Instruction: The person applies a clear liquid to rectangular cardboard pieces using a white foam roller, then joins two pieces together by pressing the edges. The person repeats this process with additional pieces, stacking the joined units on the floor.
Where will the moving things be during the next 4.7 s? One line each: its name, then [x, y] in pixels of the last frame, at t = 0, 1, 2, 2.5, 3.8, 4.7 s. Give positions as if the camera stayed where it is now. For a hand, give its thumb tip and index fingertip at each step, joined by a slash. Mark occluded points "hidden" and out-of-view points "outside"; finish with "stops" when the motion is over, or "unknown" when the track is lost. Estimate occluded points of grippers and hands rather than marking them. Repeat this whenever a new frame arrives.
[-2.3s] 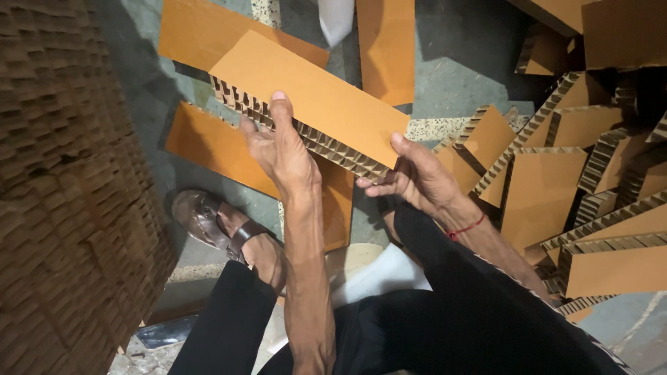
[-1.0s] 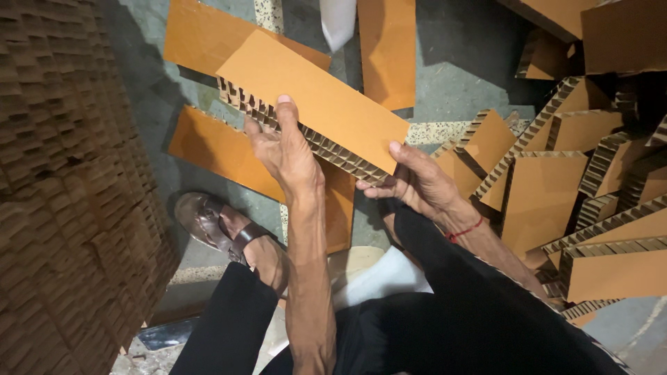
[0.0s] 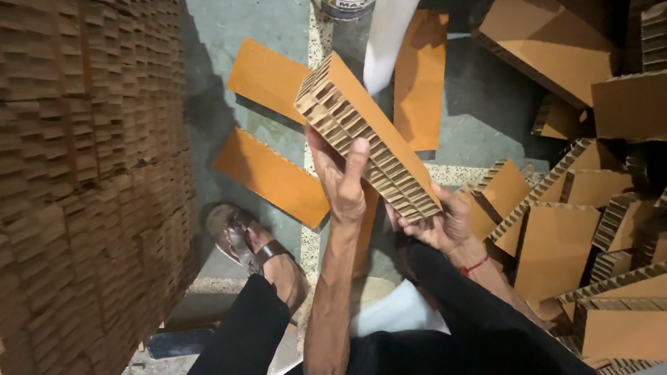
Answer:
double-layer honeycomb cardboard block: [367, 138] [361, 149] stops
left hand: [362, 143]/[322, 105] [378, 139]/[290, 107] [358, 144]/[285, 112] [360, 146]/[287, 112] stops

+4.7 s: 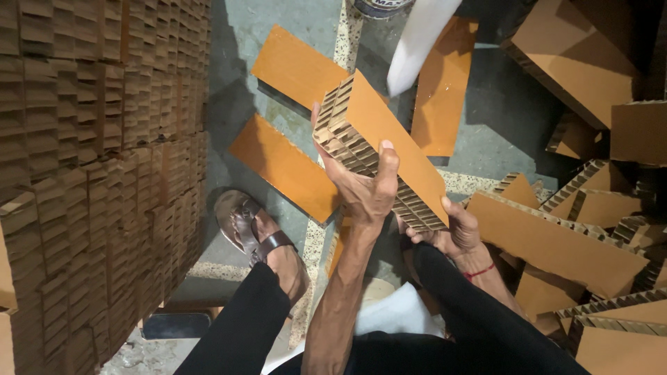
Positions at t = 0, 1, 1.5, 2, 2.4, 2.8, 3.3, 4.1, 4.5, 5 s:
double-layer honeycomb cardboard block: [379, 151] [379, 151] [377, 151] [380, 141] [360, 125] [364, 128] [372, 129] [389, 136] [394, 138] [391, 148]
left hand: [386, 149]/[318, 104] [384, 149]/[318, 107] [383, 149]/[318, 105] [378, 149]/[324, 110] [361, 136]/[334, 105] [374, 130]/[340, 96] [379, 134]/[331, 108] [400, 142]/[362, 103] [406, 146]/[366, 106] [405, 142]/[362, 100]
right hand: [446, 200]/[410, 196] [446, 202]/[412, 196] [445, 200]/[410, 196] [453, 191]/[415, 189] [454, 194]/[439, 154] [424, 214]/[412, 160] [416, 227]/[409, 168] [416, 203]/[423, 138] [412, 202]/[421, 137] [407, 213]/[418, 149]

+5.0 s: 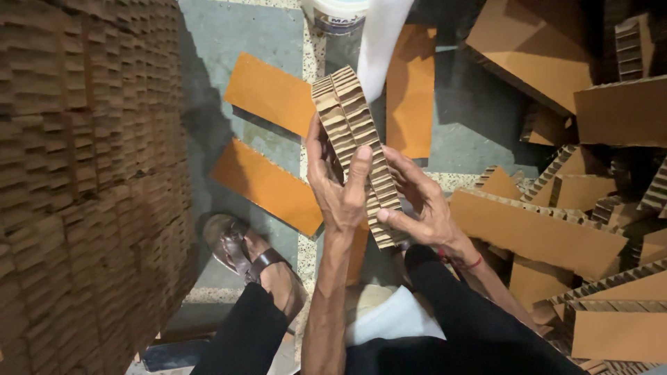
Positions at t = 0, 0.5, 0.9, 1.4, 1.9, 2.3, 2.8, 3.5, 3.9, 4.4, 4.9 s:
double-layer honeycomb cardboard block: [357, 154] [357, 158] [349, 148] [347, 147] [346, 148] [336, 153] [327, 153] [330, 158] [329, 150] [277, 109] outside
left hand: [365, 147]/[323, 112] [366, 149]/[326, 111] [377, 152]/[312, 117] [372, 152]/[313, 123] [370, 152]/[315, 124] [328, 146]/[287, 129] [303, 146]/[279, 131] [305, 148]/[282, 133] [302, 151]/[268, 134] [213, 277]/[135, 195] [324, 141]/[329, 129]
right hand: [382, 215]/[385, 151] [378, 216]/[384, 154] [379, 217]/[384, 153] [381, 219]/[381, 156] [383, 219]/[380, 157] [416, 203]/[432, 134] [405, 202]/[376, 192] [398, 206]/[375, 195] [407, 205]/[388, 191] [432, 191]/[417, 179] outside/[19, 183]

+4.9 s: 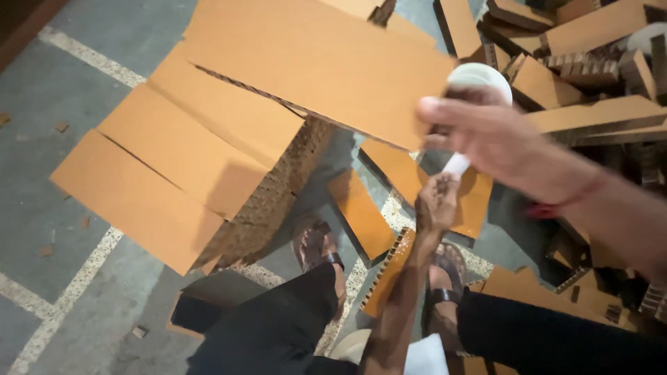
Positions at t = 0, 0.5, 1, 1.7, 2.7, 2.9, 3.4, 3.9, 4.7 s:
double-layer honeycomb cardboard block: [318, 63] [273, 44] [286, 49] [282, 51] [291, 60] stops
matte tan honeycomb cardboard piece: [542, 294] [542, 294] [542, 294] [542, 294] [542, 294] [542, 294] [542, 294] [542, 294] [529, 258]
left hand: [456, 179]/[451, 177] [452, 184]/[446, 177] [452, 176]/[447, 176] [454, 180]/[450, 175] [433, 175]/[432, 179] [385, 174]/[389, 174] [360, 157]/[363, 153] [354, 155]/[358, 152] [372, 159]/[373, 156]
right hand: [436, 111]/[435, 110] [330, 74]/[327, 85] [345, 58]/[339, 73] [347, 71]/[341, 78] [397, 95]/[394, 71] [475, 152]/[480, 161] [459, 202]/[502, 186] [464, 191]/[525, 187] [515, 220]/[529, 215]

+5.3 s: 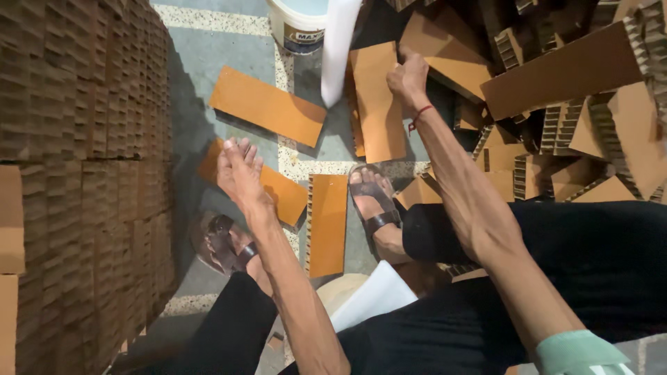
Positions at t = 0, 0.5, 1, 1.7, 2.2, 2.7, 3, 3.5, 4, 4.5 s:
glossy orange honeycomb cardboard piece: [356, 109] [356, 109] [357, 130] [315, 142] [312, 140] [311, 141] [313, 143] [310, 141] [298, 164] [296, 160]
matte tan honeycomb cardboard piece: [377, 101] [375, 103] [403, 133] [407, 182] [404, 184] [386, 199] [389, 205] [383, 193] [347, 168] [347, 165]
left hand: [227, 144]/[234, 138] [244, 141]/[252, 137] [330, 128]/[317, 103] [303, 141]/[329, 117] [301, 139]/[330, 117] [303, 139]/[323, 112] [308, 140]/[325, 108] [298, 133]/[324, 114] [263, 135]/[297, 111] [265, 136]/[304, 108]
right hand: [396, 64]/[395, 48] [364, 116]/[391, 89] [392, 145]/[398, 107] [372, 163]/[357, 103] [368, 165]/[355, 105] [365, 163]/[352, 103] [364, 164]/[352, 102] [353, 149]/[348, 102] [383, 235]/[361, 159] [386, 239]/[363, 169]

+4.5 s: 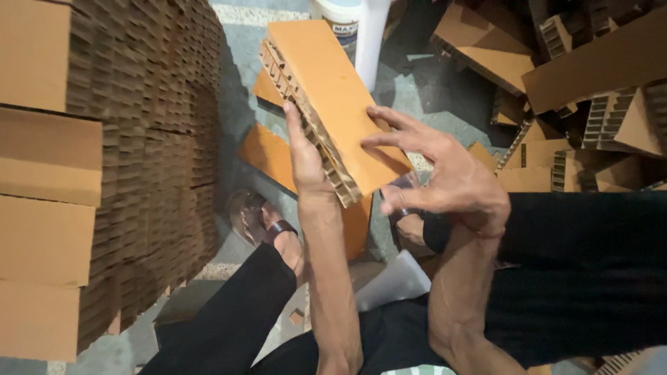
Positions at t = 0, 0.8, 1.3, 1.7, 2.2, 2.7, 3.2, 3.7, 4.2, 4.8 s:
glossy orange honeycomb cardboard piece: [308, 125] [345, 112] [343, 115] stops
matte tan honeycomb cardboard piece: [336, 106] [379, 107] [378, 109] stops
left hand: [287, 108]/[324, 86] [338, 118]/[354, 86] [347, 124]/[344, 89] [348, 125]/[352, 90] [347, 128]/[351, 94] [346, 128]/[356, 103] stops
right hand: [387, 205]/[371, 138] [384, 147]/[394, 73] [380, 149]/[395, 74] [380, 151]/[392, 76] [377, 154]/[390, 80] stops

